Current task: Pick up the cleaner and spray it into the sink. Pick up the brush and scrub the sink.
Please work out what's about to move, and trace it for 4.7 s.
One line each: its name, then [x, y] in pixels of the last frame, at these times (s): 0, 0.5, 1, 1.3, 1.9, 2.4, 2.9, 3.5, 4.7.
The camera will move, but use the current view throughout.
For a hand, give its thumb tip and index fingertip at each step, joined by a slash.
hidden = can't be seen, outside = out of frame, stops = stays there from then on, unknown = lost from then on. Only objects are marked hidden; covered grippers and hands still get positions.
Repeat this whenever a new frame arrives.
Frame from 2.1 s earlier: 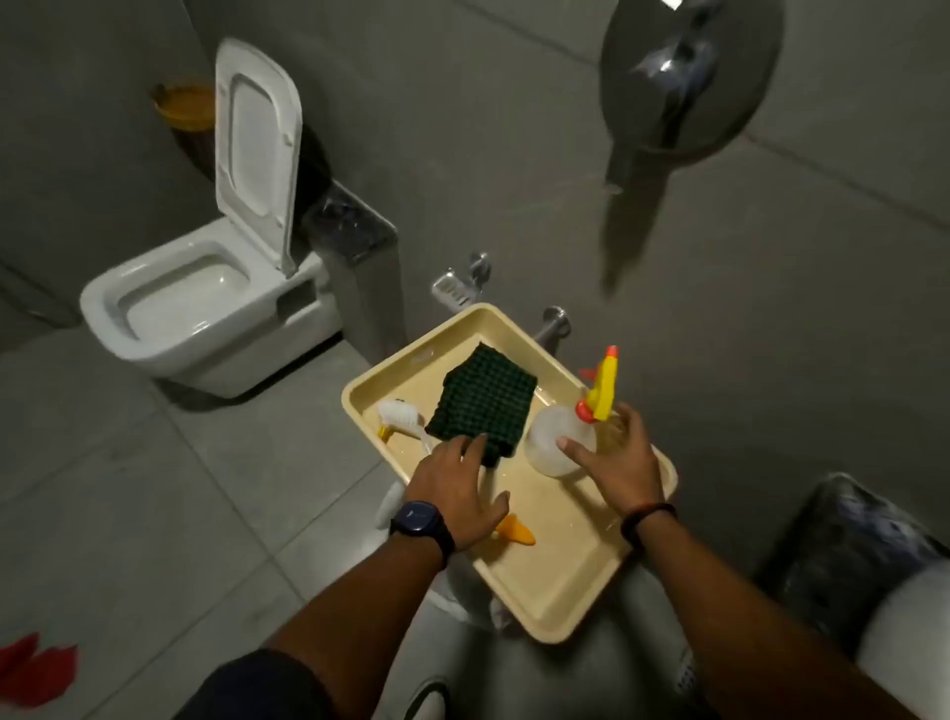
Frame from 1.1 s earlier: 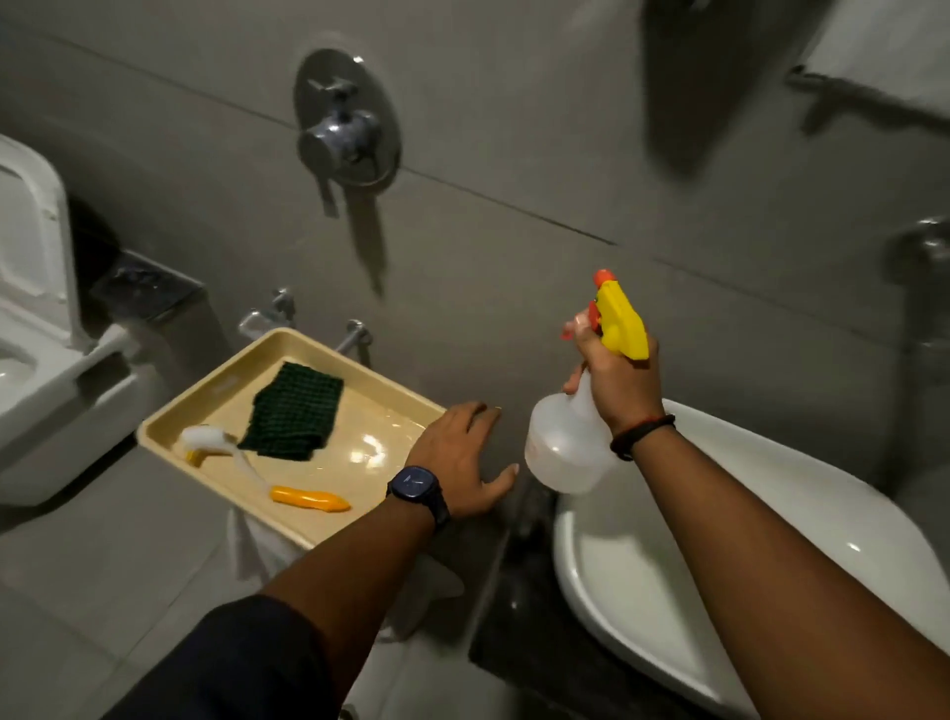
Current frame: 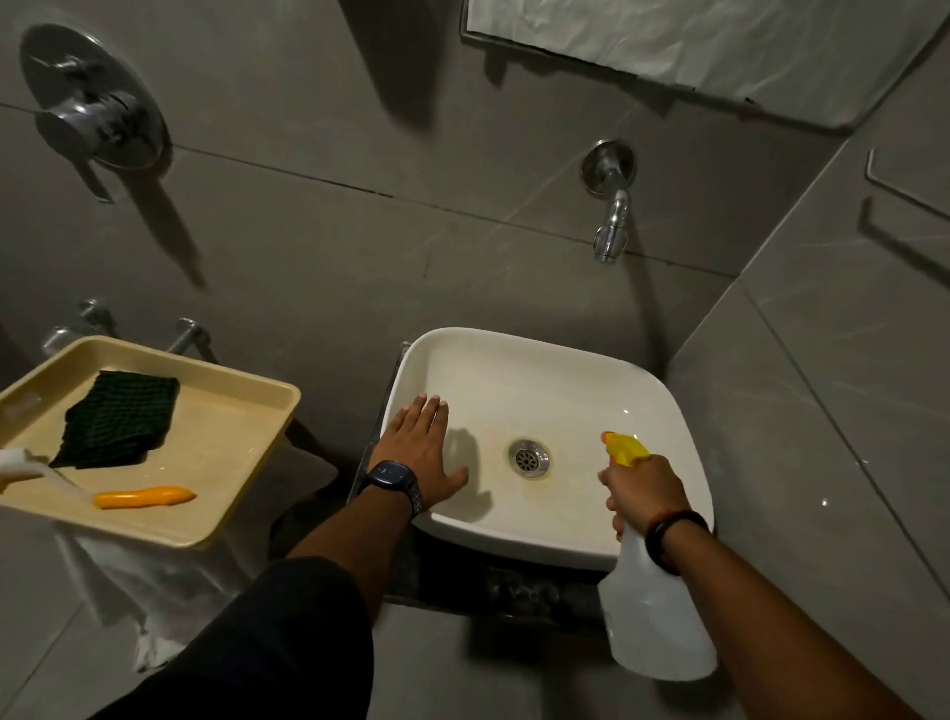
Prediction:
spray bottle with yellow trigger: [649, 576] [655, 601] [585, 494] [377, 402] [191, 393] stops
white scrub brush with orange handle: [83, 494] [83, 494] [83, 494] [83, 494] [83, 494] [83, 494] [123, 439] [540, 443] [610, 469]
left hand: [468, 462]/[443, 394] [467, 459]/[442, 395] [457, 459]/[431, 401] [282, 425]/[248, 390] [89, 464]/[52, 442] [78, 465]/[43, 431] [70, 447]/[42, 408] [433, 435]/[399, 379] [450, 433]/[422, 383]
right hand: [611, 477]/[597, 455] [610, 497]/[596, 478] [544, 403]/[534, 367] [340, 321]/[336, 305] [153, 354]/[190, 325] [124, 505]/[134, 476] [131, 452]/[154, 462] [555, 438]/[568, 469] [614, 463]/[642, 481]

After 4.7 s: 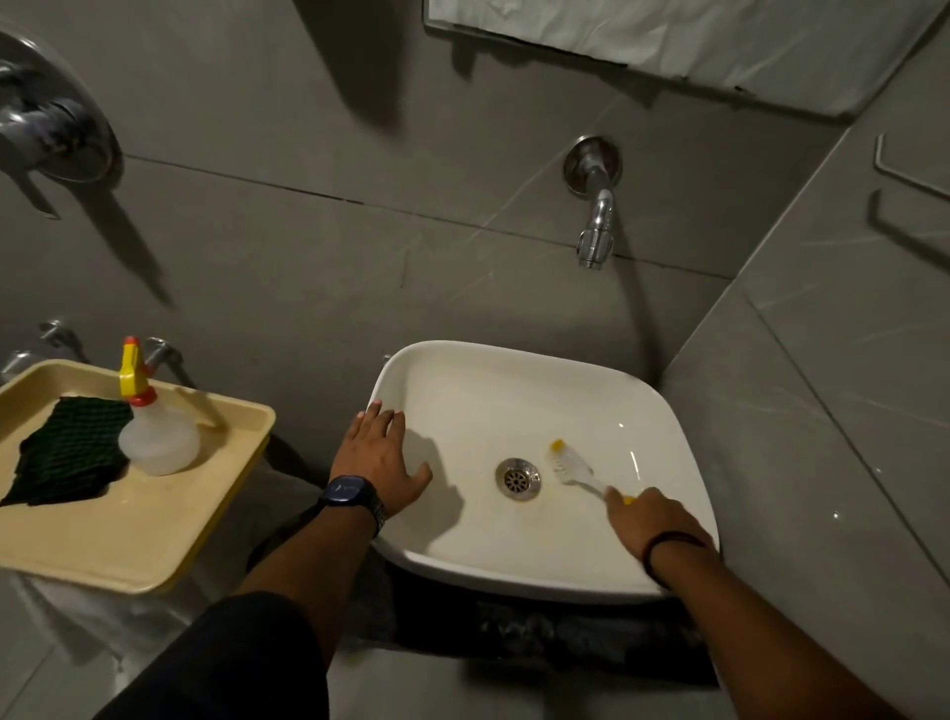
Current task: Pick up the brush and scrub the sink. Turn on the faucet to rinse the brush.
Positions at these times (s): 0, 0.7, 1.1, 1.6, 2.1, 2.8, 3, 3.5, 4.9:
white scrub brush with orange handle: [604, 491] [545, 475] [604, 464] [567, 519] [516, 462] [532, 482] [631, 384] [671, 374] [690, 364]
left hand: [429, 457]/[398, 403] [427, 457]/[403, 404] [422, 454]/[402, 402] [424, 457]/[406, 405] [420, 453]/[404, 403] [435, 418]/[419, 393] [519, 276]/[511, 275] [579, 232]/[603, 244] [621, 238]/[607, 241]
right hand: [608, 485]/[639, 502] [546, 468]/[574, 490] [608, 454]/[638, 474] [570, 513]/[606, 523] [516, 457]/[549, 478] [541, 474]/[577, 518] [631, 375]/[656, 435] [677, 374]/[696, 436] [687, 357]/[720, 418]

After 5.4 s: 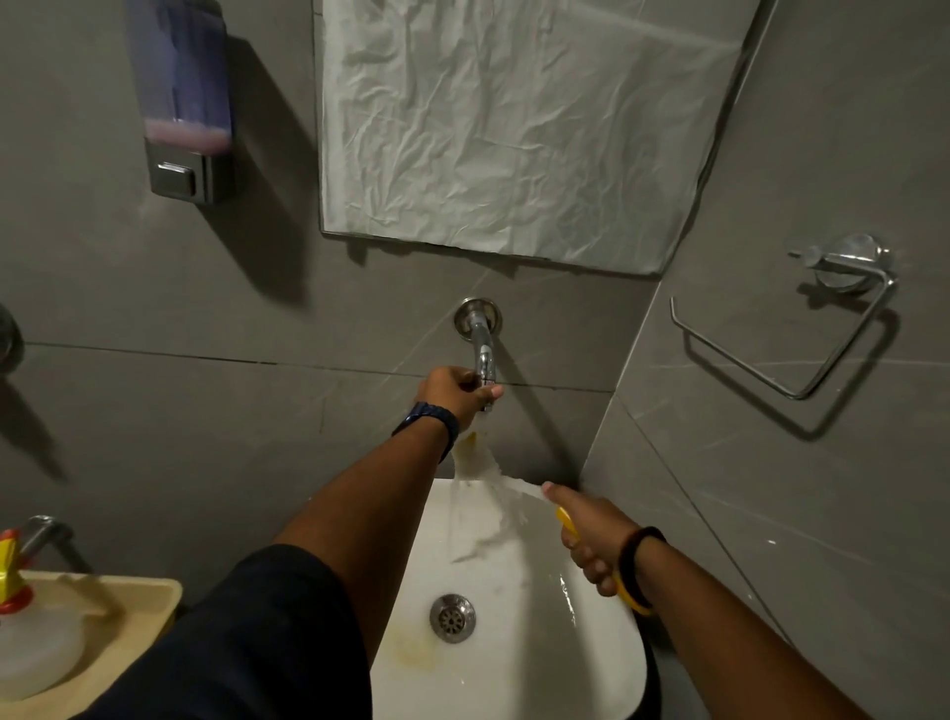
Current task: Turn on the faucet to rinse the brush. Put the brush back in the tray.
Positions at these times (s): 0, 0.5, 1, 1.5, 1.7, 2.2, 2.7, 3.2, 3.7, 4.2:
white scrub brush with orange handle: [540, 496] [529, 490] [536, 494] [553, 496] [544, 497] [552, 484] [576, 479] [570, 486] [262, 578] outside
left hand: [502, 385]/[492, 388] [503, 385]/[492, 385] [503, 386]/[472, 371] [501, 386]/[481, 329] [498, 384]/[476, 331] [498, 389]/[476, 332] [496, 390]/[474, 334] [489, 412]/[456, 359] [124, 573]/[81, 549] outside
right hand: [547, 480]/[576, 533] [536, 489]/[575, 524] [545, 485]/[571, 530] [565, 498]/[601, 541] [560, 495]/[596, 536] [567, 489]/[604, 529] [592, 486]/[628, 534] [587, 493]/[616, 543] [280, 591]/[315, 627] outside

